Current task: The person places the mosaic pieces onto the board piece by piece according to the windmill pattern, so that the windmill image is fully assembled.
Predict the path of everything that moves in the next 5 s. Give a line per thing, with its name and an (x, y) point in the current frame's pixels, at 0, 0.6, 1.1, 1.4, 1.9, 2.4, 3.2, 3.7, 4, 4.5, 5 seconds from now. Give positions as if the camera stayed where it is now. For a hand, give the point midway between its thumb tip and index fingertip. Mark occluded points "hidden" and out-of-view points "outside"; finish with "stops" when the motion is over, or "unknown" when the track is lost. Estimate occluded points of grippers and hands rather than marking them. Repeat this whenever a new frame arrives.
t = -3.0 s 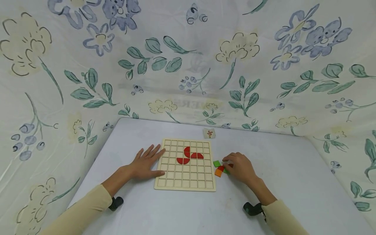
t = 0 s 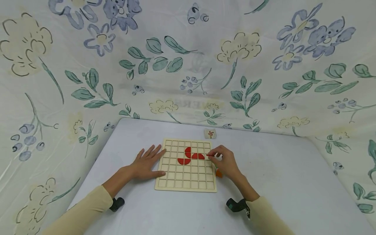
red quarter-circle tile: (209, 155) (199, 159) (194, 161) stops
red quarter-circle tile: (223, 169) (223, 169) (223, 169) (223, 169) (223, 169) hidden hidden (223, 170) (222, 171) (220, 167) (211, 162)
right hand: (205, 156) (193, 159) (189, 162) (191, 162) (192, 164) (198, 163) (215, 167) (220, 170) (221, 171) (215, 168) (204, 164)

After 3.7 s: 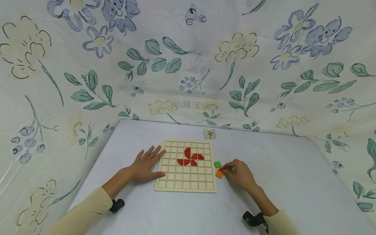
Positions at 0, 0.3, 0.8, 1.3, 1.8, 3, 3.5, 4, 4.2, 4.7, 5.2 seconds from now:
red quarter-circle tile: (222, 170) (222, 171) (219, 167) (210, 162) (199, 167) (194, 169) stops
green square tile: (229, 173) (229, 173) (229, 173) (229, 173) (229, 173) (229, 173) (229, 173) (229, 173) (229, 173) (228, 174) (225, 184)
right hand: (220, 170) (221, 171) (215, 168) (203, 164) (195, 167) (192, 169) (199, 170) (212, 173) (217, 176) (225, 178) (223, 180)

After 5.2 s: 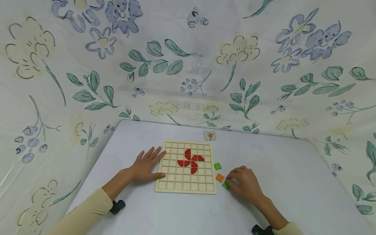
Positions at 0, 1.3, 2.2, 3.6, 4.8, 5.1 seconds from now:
green square tile: (226, 185) (204, 175) (185, 169) stops
orange square tile: (220, 178) hidden hidden hidden (219, 174) (211, 175)
right hand: (223, 181) (198, 177) (181, 173) (206, 177) (213, 176) (204, 177)

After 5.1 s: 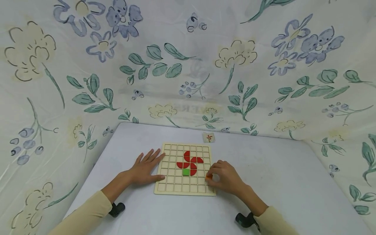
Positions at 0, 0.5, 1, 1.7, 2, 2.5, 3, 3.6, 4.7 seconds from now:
orange square tile: (210, 176) (191, 175) (186, 177) (185, 179) stops
right hand: (203, 179) (185, 178) (180, 179) (183, 181) (185, 181) (203, 178) (211, 173) (213, 173) unknown

